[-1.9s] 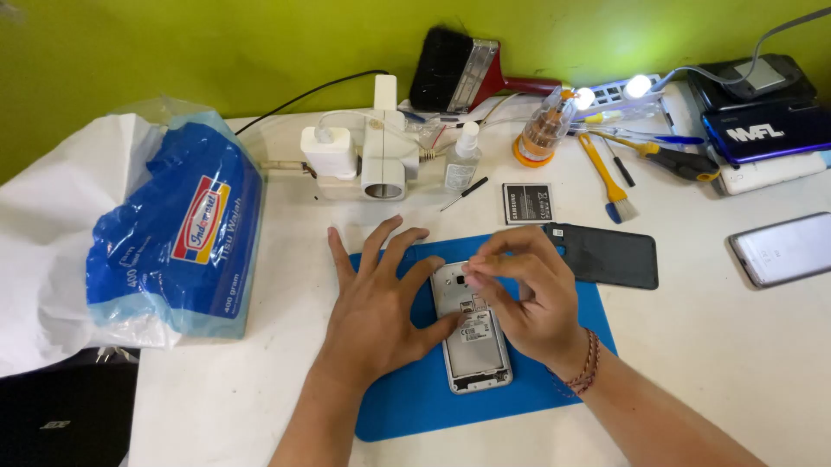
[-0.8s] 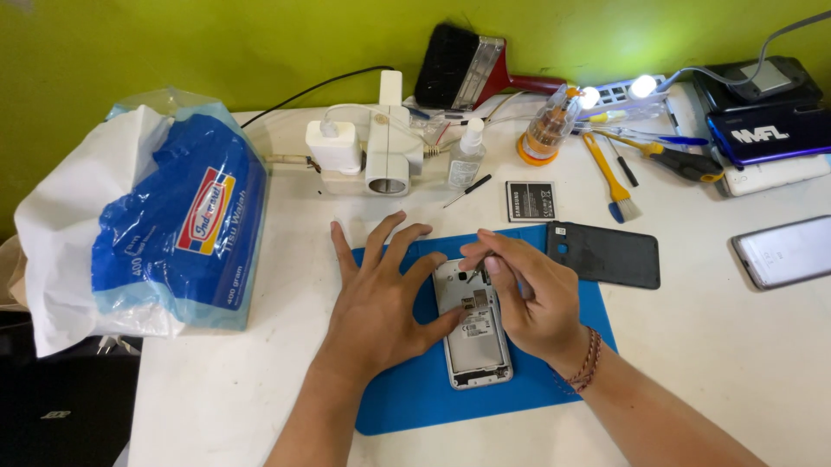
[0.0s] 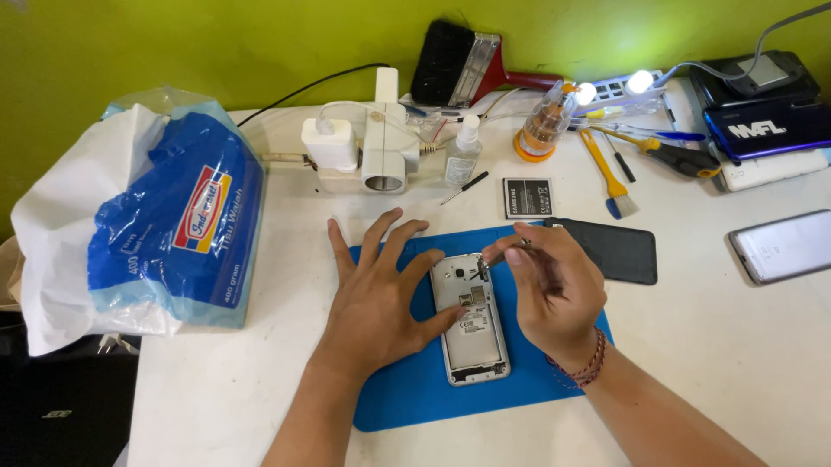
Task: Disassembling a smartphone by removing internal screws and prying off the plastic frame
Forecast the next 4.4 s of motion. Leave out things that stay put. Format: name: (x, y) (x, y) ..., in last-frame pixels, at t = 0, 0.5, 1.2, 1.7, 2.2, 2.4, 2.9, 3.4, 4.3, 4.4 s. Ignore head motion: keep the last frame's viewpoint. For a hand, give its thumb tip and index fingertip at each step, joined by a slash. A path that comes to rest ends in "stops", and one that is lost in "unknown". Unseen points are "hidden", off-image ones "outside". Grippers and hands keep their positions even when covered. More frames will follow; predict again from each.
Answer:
silver precision screwdriver: (500, 257) (489, 260) (490, 256) (525, 230) (517, 231) (479, 271) (457, 288) (447, 295) stops
left hand: (463, 310)/(440, 259) (447, 277)/(448, 276) (400, 248)/(410, 235) (409, 239)/(400, 235) (460, 308)/(439, 257) (466, 338)/(442, 258) (465, 335)/(443, 257) (465, 331)/(444, 259) stops
right hand: (512, 250)/(517, 228) (507, 255)/(518, 250) (517, 246)/(524, 240) (562, 208)/(567, 199) (510, 234)/(535, 196) (478, 272)/(495, 240) (451, 297)/(462, 264) (446, 300)/(451, 278) (451, 297)/(448, 283) (456, 294)/(443, 274)

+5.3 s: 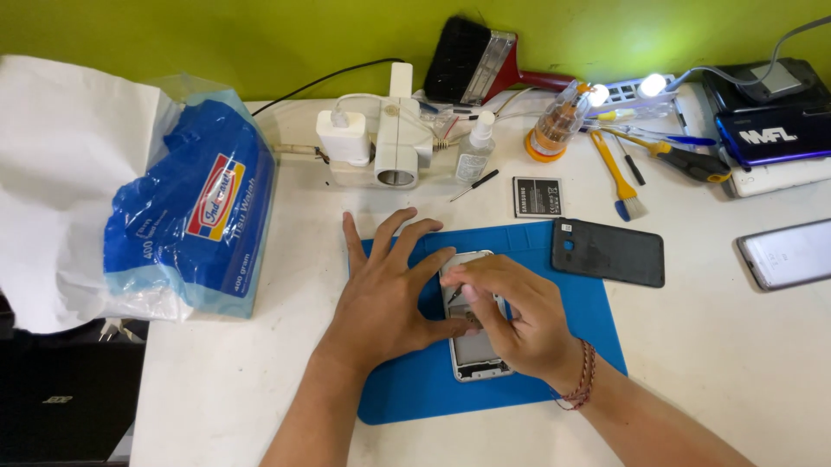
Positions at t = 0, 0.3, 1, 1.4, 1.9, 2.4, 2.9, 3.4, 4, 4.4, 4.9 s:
silver precision screwdriver: (458, 289) (460, 289) (474, 275) (503, 250) (500, 253) stops
left hand: (474, 323)/(453, 257) (472, 324)/(454, 257) (473, 331)/(454, 256) (452, 306)/(452, 304) (453, 302)/(451, 308) (450, 301)/(445, 303) (451, 300)/(446, 302) (447, 301)/(447, 297) (446, 295)/(445, 295) (440, 292)/(443, 296) (420, 269)/(427, 266)
right hand: (468, 291)/(453, 279) (460, 291)/(453, 274) (484, 276)/(481, 244) (512, 249)/(523, 217) (509, 249)/(519, 216) stops

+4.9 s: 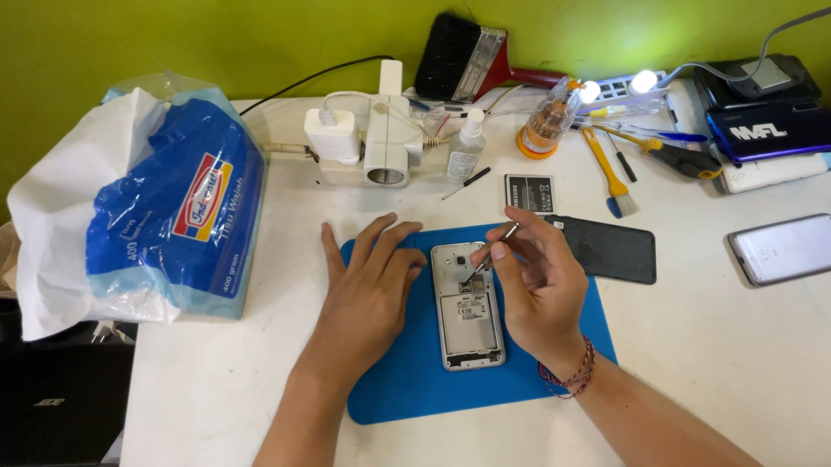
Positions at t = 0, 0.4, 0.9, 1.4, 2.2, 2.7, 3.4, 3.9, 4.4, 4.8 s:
silver precision screwdriver: (490, 254) (489, 254) (491, 255) (492, 255) (492, 255) (492, 254) (499, 250) (534, 230) (522, 241) (523, 242)
left hand: (410, 269)/(418, 265) (422, 281)/(419, 268) (433, 266)/(430, 265) (399, 243)/(400, 245) (398, 241)/(396, 243) (407, 248)/(403, 250) (406, 240)/(403, 237) (471, 302)/(449, 242) (453, 297)/(436, 249) (463, 296)/(436, 249)
right hand: (497, 248)/(503, 217) (498, 248)/(504, 215) (501, 248)/(511, 210) (501, 249)/(508, 211) (501, 250)/(509, 212) (501, 248)/(510, 212) (510, 242)/(522, 204) (533, 219)/(554, 189) (518, 229)/(537, 202) (520, 229)/(537, 198)

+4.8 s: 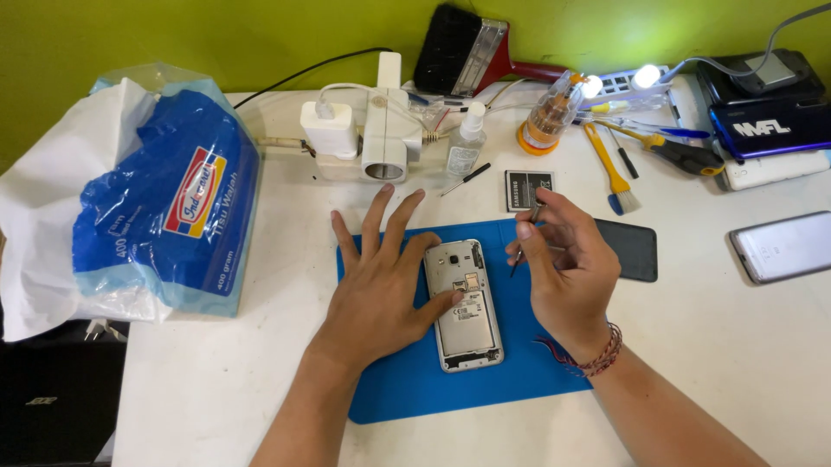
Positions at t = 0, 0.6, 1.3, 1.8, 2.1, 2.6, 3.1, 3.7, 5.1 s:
opened silver smartphone: (464, 305) (468, 305) (469, 293) (461, 296) (451, 314) (440, 333) (435, 335) (417, 335) (406, 346)
silver precision screwdriver: (525, 239) (530, 256) (537, 277) (523, 279) (524, 280) (516, 277) (509, 275) (500, 281) hidden
left hand: (463, 293)/(436, 245) (469, 300)/(448, 254) (470, 307)/(455, 262) (467, 306)/(468, 260) (460, 312)/(470, 263) (454, 317)/(466, 256) (447, 309)/(455, 246) (428, 294)/(443, 243) (416, 308)/(440, 263)
right hand: (522, 225)/(540, 193) (516, 247)/(492, 225) (502, 265)/(509, 251) (487, 272)/(493, 254) (482, 271)/(481, 267) (482, 273)/(478, 278) (478, 275)/(473, 265) (468, 287)/(469, 278) (465, 293)/(461, 295)

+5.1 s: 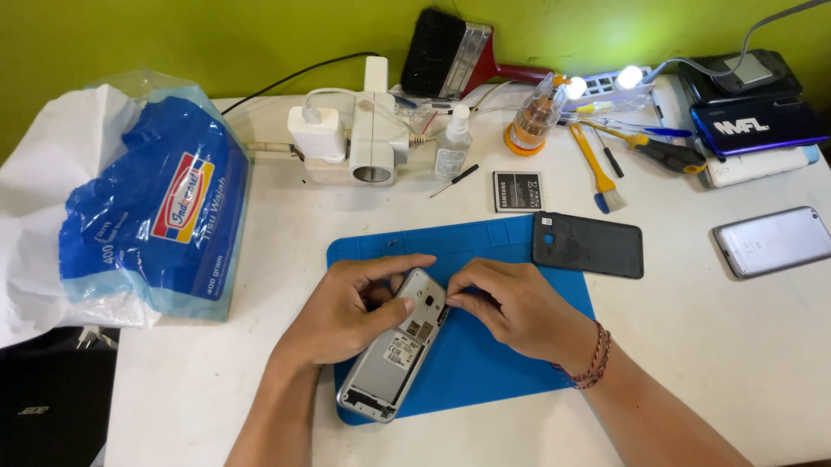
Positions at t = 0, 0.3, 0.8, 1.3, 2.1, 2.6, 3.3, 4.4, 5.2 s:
silver precision screwdriver: hidden hidden (516, 240) (489, 261) (485, 263) (484, 266) (476, 294) (482, 286) (469, 288)
right hand: (454, 293)/(450, 296) (454, 287)/(453, 296) (507, 233)/(492, 236) (497, 243)/(494, 244) (490, 249)/(485, 255) (486, 255)/(487, 258) (472, 288)/(478, 295) (474, 287)/(471, 284) (468, 288)/(478, 296)

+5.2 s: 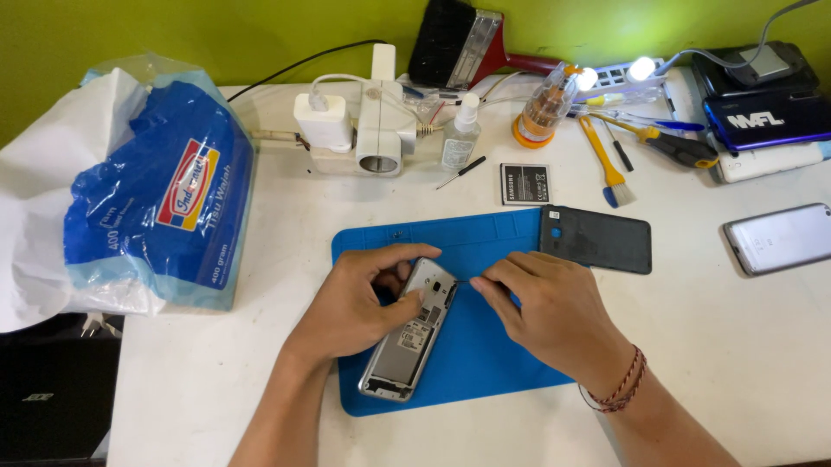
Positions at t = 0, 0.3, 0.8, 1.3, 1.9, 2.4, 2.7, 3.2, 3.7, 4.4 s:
opened silver smartphone: (409, 330) (410, 329) (409, 330) (408, 329) (408, 330) (408, 330) (408, 330) (404, 330) (350, 302) (347, 300)
silver precision screwdriver: (476, 280) (476, 280) (479, 277) (476, 282) (467, 278) (477, 276) (499, 258) (474, 272) (483, 246) (422, 218)
left hand: (418, 298)/(435, 252) (419, 299)/(436, 251) (418, 299)/(438, 252) (418, 299)/(438, 253) (421, 298)/(441, 253) (421, 299)/(440, 252) (418, 296)/(437, 252) (415, 297)/(434, 253) (350, 263)/(364, 226) (347, 261)/(357, 222)
right hand: (476, 280)/(486, 288) (476, 278)/(479, 283) (464, 276)/(462, 276) (466, 281)/(457, 278) (465, 281)/(463, 280) (470, 277)/(473, 281) (492, 261)/(487, 256) (465, 273)/(461, 270) (471, 245)/(469, 248) (410, 222)/(409, 222)

